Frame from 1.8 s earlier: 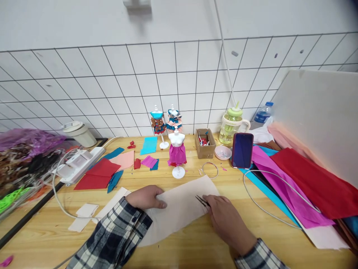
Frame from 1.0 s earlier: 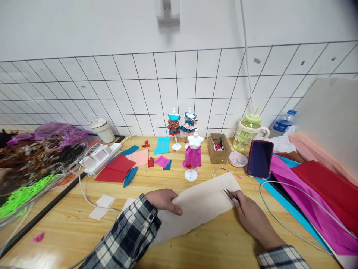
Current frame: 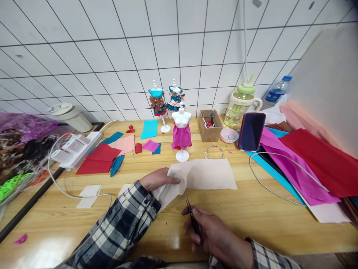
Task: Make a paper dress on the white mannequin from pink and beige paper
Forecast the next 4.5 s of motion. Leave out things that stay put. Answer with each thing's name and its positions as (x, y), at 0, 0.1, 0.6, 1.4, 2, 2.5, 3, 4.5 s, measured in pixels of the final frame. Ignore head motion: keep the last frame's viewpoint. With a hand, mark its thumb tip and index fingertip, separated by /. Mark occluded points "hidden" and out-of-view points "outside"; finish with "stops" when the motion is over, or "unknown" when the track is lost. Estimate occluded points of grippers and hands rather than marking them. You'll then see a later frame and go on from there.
large beige paper sheet: (196, 176) (192, 176) (194, 176) (192, 175) (192, 177) (193, 180) (192, 176) (208, 201)
small black thread snips: (192, 217) (190, 217) (185, 224) (184, 225) (181, 212) (209, 190) (198, 213) (232, 169)
left hand: (181, 183)/(184, 179) (178, 187)/(185, 180) (178, 194)/(185, 181) (179, 192)/(186, 175) (175, 195)/(184, 180) (179, 202)/(187, 192) (176, 195)/(177, 191) (180, 236)/(191, 207)
right hand: (192, 208)/(184, 215) (191, 208)/(184, 217) (185, 210)/(179, 217) (180, 205)/(176, 214) (182, 214)/(180, 220) (198, 189)/(204, 196) (197, 199)/(192, 210) (219, 188)/(208, 182)

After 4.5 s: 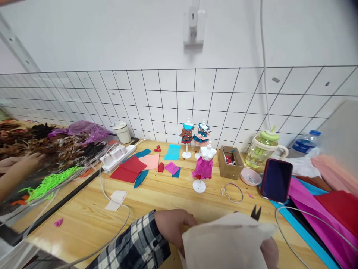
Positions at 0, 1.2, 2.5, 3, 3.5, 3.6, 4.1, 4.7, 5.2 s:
large beige paper sheet: (227, 243) (146, 162) (172, 162) (209, 200) (217, 209) (215, 207) (217, 214) (211, 205) (216, 211)
small black thread snips: (256, 214) (237, 222) (239, 221) (225, 215) (273, 224) (268, 227) (248, 225) (236, 210) (259, 202)
small red paper scrap: (161, 167) (161, 167) (174, 182) (206, 230) (213, 247) (218, 246) (183, 213) (153, 183) (153, 183)
left hand: outside/(207, 244) (135, 162)/(129, 155) (175, 167)/(174, 171) (209, 207)/(203, 197) (208, 241)/(208, 223) (215, 263)/(214, 249) (171, 191)/(170, 191) (207, 218)/(207, 200) (191, 209)/(187, 204)
right hand: (240, 231)/(228, 222) (228, 222)/(228, 224) (224, 220)/(223, 214) (216, 211)/(213, 208) (262, 218)/(258, 217) (252, 217)/(251, 215) (241, 225)/(239, 225) (228, 205)/(226, 204) (248, 200)/(246, 191)

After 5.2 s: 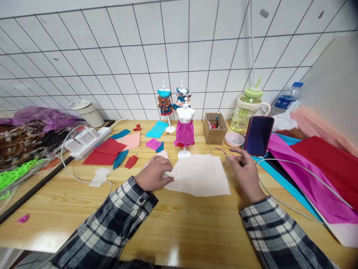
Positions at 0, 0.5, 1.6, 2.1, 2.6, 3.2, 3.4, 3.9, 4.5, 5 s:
large beige paper sheet: (199, 176) (177, 194) (192, 179) (187, 178) (187, 183) (184, 174) (178, 173) (180, 173) (183, 172) (183, 172)
small black thread snips: (239, 159) (203, 182) (235, 147) (218, 167) (212, 205) (200, 227) (187, 202) (191, 208) stops
left hand: (173, 179)/(170, 175) (154, 177)/(169, 158) (169, 182)/(166, 179) (168, 184)/(166, 185) (181, 189)/(182, 185) (173, 184)/(180, 171) (167, 180)/(176, 167) (171, 174)/(175, 169) (173, 173)/(175, 170) (173, 179)/(177, 172)
right hand: (229, 159)/(227, 152) (206, 185)/(192, 176) (231, 150)/(230, 151) (218, 172)/(211, 168) (209, 192)/(205, 202) (188, 202)/(192, 216) (180, 190)/(183, 200) (182, 192)/(185, 204) stops

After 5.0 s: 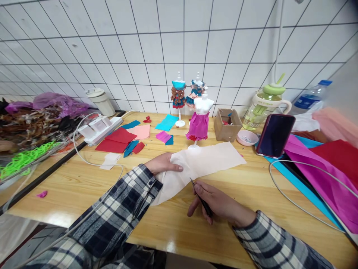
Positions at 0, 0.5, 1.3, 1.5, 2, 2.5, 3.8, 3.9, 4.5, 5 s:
small black thread snips: (202, 199) (201, 199) (202, 200) (201, 197) (202, 195) (201, 193) (202, 189) stops
left hand: (184, 170)/(188, 164) (183, 174)/(189, 165) (182, 173)/(187, 164) (184, 175)/(189, 166) (186, 175)/(191, 166) (186, 174)/(191, 165) (190, 176)/(194, 166) (190, 176)/(194, 167) (191, 176)/(195, 166) (190, 173)/(193, 165)
right hand: (192, 184)/(196, 195) (194, 182)/(195, 195) (193, 183)/(195, 196) (194, 181)/(194, 194) (194, 181)/(195, 193) (196, 181)/(198, 194) (197, 177)/(201, 192) (197, 177)/(202, 193) (196, 178)/(203, 195) (197, 179)/(200, 193)

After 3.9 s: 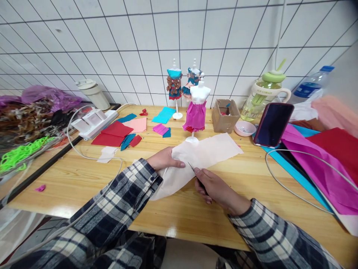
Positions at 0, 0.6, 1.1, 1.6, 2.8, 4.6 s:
large beige paper sheet: (193, 158) (193, 159) (193, 159) (192, 159) (194, 161) (191, 166)
left hand: (187, 167)/(190, 158) (187, 167)/(191, 157) (186, 164)/(190, 156) (188, 167)/(194, 159) (191, 173)/(194, 165) (184, 172)/(192, 166)

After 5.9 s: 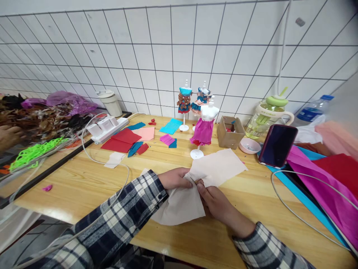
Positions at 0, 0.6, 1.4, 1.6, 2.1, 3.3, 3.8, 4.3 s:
left hand: (196, 189)/(204, 182) (190, 183)/(203, 178) (188, 184)/(202, 178) (188, 185)/(202, 179) (188, 185)/(202, 179) (190, 182)/(202, 184) (193, 187)/(200, 189) (192, 190)/(203, 190)

